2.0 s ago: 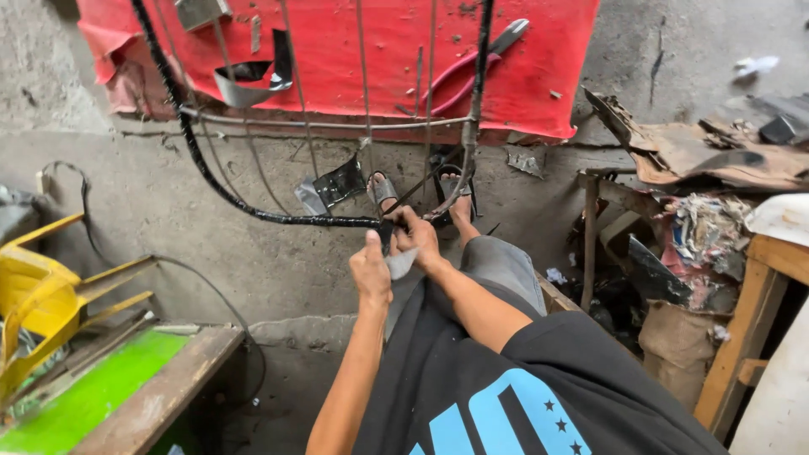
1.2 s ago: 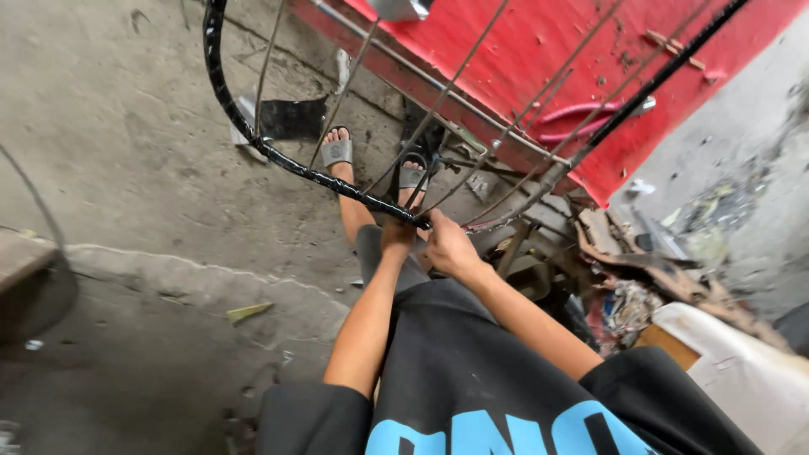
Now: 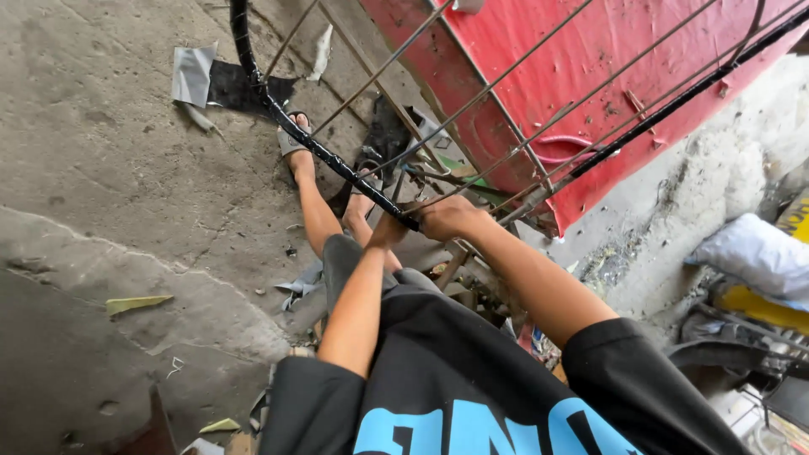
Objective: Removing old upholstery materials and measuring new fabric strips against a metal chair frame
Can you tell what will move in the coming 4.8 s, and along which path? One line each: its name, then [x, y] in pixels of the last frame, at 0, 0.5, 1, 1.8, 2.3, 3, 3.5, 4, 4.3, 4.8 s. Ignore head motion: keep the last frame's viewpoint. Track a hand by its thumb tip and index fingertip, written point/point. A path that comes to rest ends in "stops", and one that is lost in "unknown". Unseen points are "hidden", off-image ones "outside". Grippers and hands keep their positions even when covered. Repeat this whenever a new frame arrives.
metal wire chair frame: [499, 82] [515, 31] outside outside outside [701, 19] outside outside outside outside
black and gray vinyl strip: [404, 217] [412, 236] [399, 214] hidden hidden hidden outside outside outside outside
right hand: [433, 225]/[435, 226] [420, 265]/[416, 260] [545, 209]/[544, 196] outside [727, 28]/[768, 11] [731, 84]/[755, 97] [703, 85]/[696, 104] [806, 15]/[770, 66] outside/[728, 4] outside

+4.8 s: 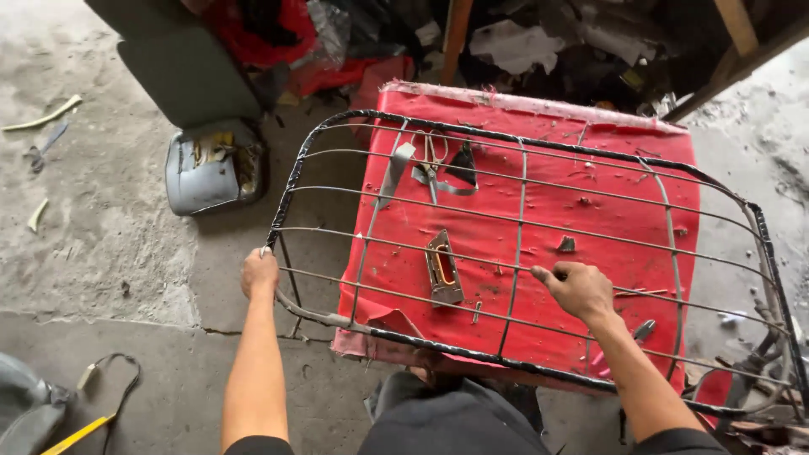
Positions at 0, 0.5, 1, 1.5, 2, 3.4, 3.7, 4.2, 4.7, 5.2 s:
metal wire chair frame: [516, 250] [504, 262] [492, 263] [458, 250] [418, 259] [438, 274] [429, 265] [434, 269] [466, 278] [464, 271]
black and gray vinyl strip: [267, 250] [281, 252] [278, 253] [268, 253] [284, 273] [272, 266] [281, 263] [281, 270] [285, 268] [277, 276]
left hand: [264, 253]/[270, 257] [279, 252]/[285, 257] [278, 251]/[277, 263] [255, 256]/[246, 271] [293, 275]/[290, 284] [264, 266]/[256, 278] [279, 267]/[283, 269] [281, 265]/[282, 267] [292, 258]/[279, 259] [281, 267]/[277, 277]
right hand: [532, 275]/[547, 291] [515, 319]/[529, 335] [324, 308]/[331, 299] [275, 272]/[281, 267] [268, 274]/[267, 283] [278, 267]/[281, 275] [278, 267]/[281, 275] [277, 276]/[284, 279] [276, 274]/[277, 275] [276, 276]/[284, 276]

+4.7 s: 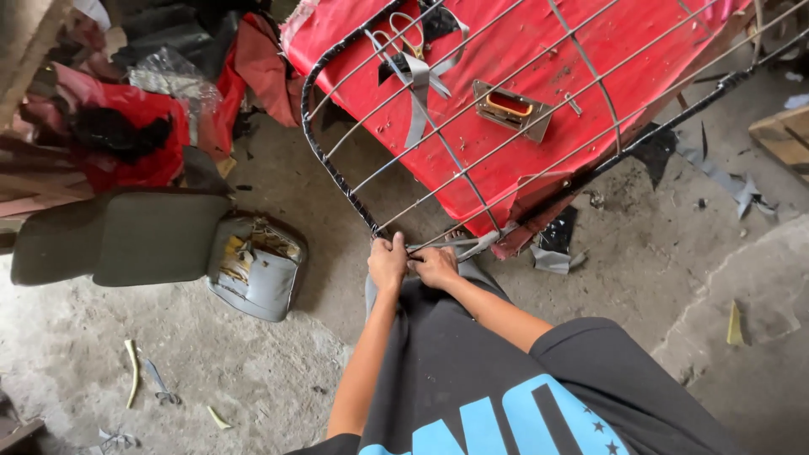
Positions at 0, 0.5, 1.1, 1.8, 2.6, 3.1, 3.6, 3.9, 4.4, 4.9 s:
metal wire chair frame: [531, 88] [525, 85] [512, 98] [539, 87] [541, 65] [541, 61] [511, 87] [497, 99] [487, 112] [475, 118]
curled black and gray vinyl strip: [418, 101] [418, 101] [418, 101] [418, 101] [415, 100] [416, 105] [318, 233] [367, 269] [401, 269] [401, 263]
left hand: [400, 239]/[392, 250] [401, 253]/[405, 262] [414, 258]/[412, 267] [405, 263]/[405, 261] [399, 139]/[391, 131] [392, 149]/[384, 136] [317, 273]/[320, 265] [370, 272]/[375, 270] [401, 270]/[401, 276] [405, 266]/[406, 272]

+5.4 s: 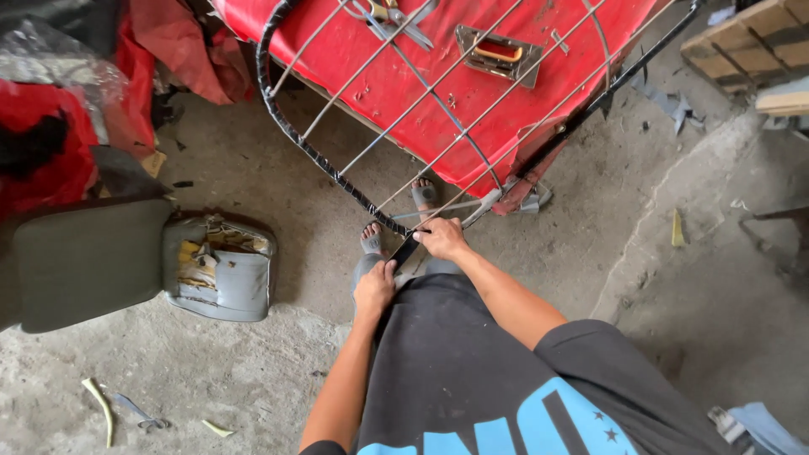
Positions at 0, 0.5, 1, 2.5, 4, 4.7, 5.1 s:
metal wire chair frame: [455, 70] [410, 93] [460, 82] [438, 110] [471, 95] [476, 67] [475, 64]
curled black and gray vinyl strip: [404, 252] [429, 230] [419, 231] [413, 254] [418, 245] [463, 223] [425, 237]
left hand: [394, 258]/[391, 273] [438, 217]/[431, 221] [408, 246]/[406, 244] [413, 271]/[413, 300] [390, 235]/[404, 224] [422, 213]/[421, 215] [426, 246]/[442, 257]
right hand: [414, 235]/[415, 233] [420, 236]/[432, 246] [414, 237]/[426, 245] [420, 240]/[416, 233] [425, 239]/[431, 239] [444, 247]/[449, 245] [461, 264]/[450, 257]

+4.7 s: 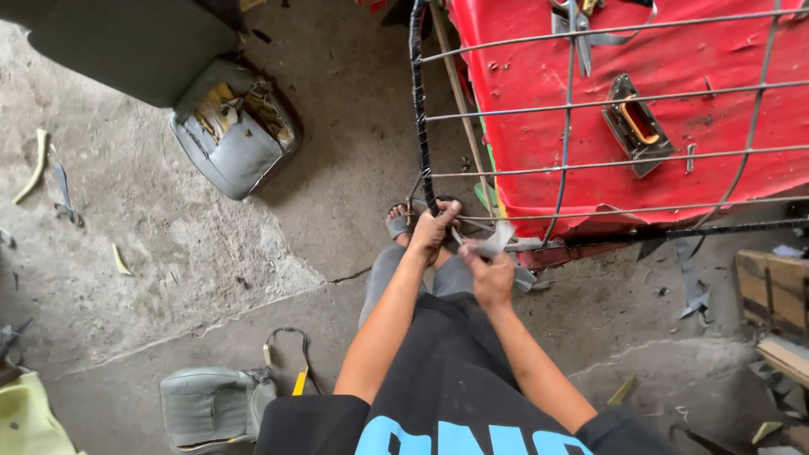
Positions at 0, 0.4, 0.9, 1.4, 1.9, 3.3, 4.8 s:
metal wire chair frame: [619, 114] [622, 110] [599, 98] [591, 122] [661, 85] [695, 89] [706, 103]
curled black and gray vinyl strip: [487, 243] [438, 231] [434, 235] [463, 239] [477, 226] [460, 227] [477, 243]
left hand: [460, 206]/[455, 209] [438, 237]/[443, 257] [427, 251]/[437, 273] [473, 213]/[473, 215] [469, 230]/[463, 222] [463, 211]/[453, 213] [470, 225]/[475, 222]
right hand: [458, 248]/[463, 250] [459, 275]/[455, 261] [454, 231]/[454, 228] [447, 220]/[459, 251] [465, 246]/[475, 244] [458, 216]/[458, 242] [461, 222]/[473, 252]

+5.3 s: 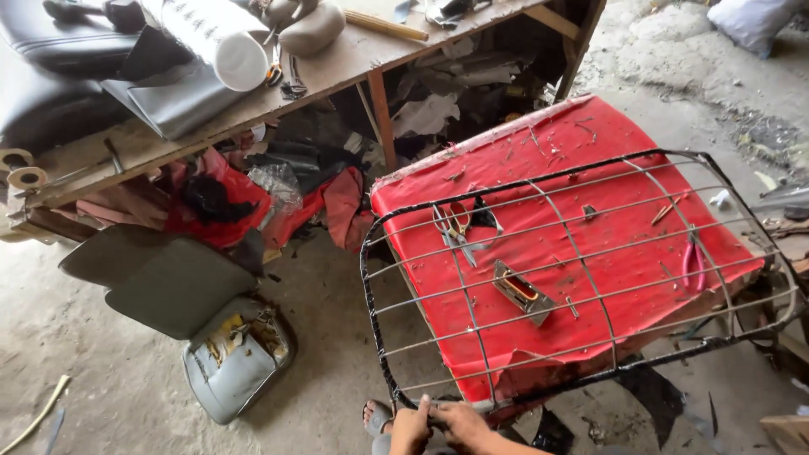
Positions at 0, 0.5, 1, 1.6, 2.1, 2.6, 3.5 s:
metal wire chair frame: [575, 272] [558, 276] [555, 296] [515, 287] [531, 271] [540, 277] [571, 266]
curled black and gray vinyl strip: [430, 415] [423, 425] [415, 426] [422, 420] [416, 412] [419, 411] [424, 415]
left hand: [425, 397]/[429, 428] [424, 434]/[427, 443] [419, 429]/[418, 423] [430, 413]/[423, 412] [430, 412]/[425, 424] [438, 413]/[413, 420] [437, 412]/[411, 439]
right hand: [446, 431]/[418, 406] [433, 424]/[417, 408] [424, 415]/[429, 418] [443, 440]/[435, 429] outside outside outside

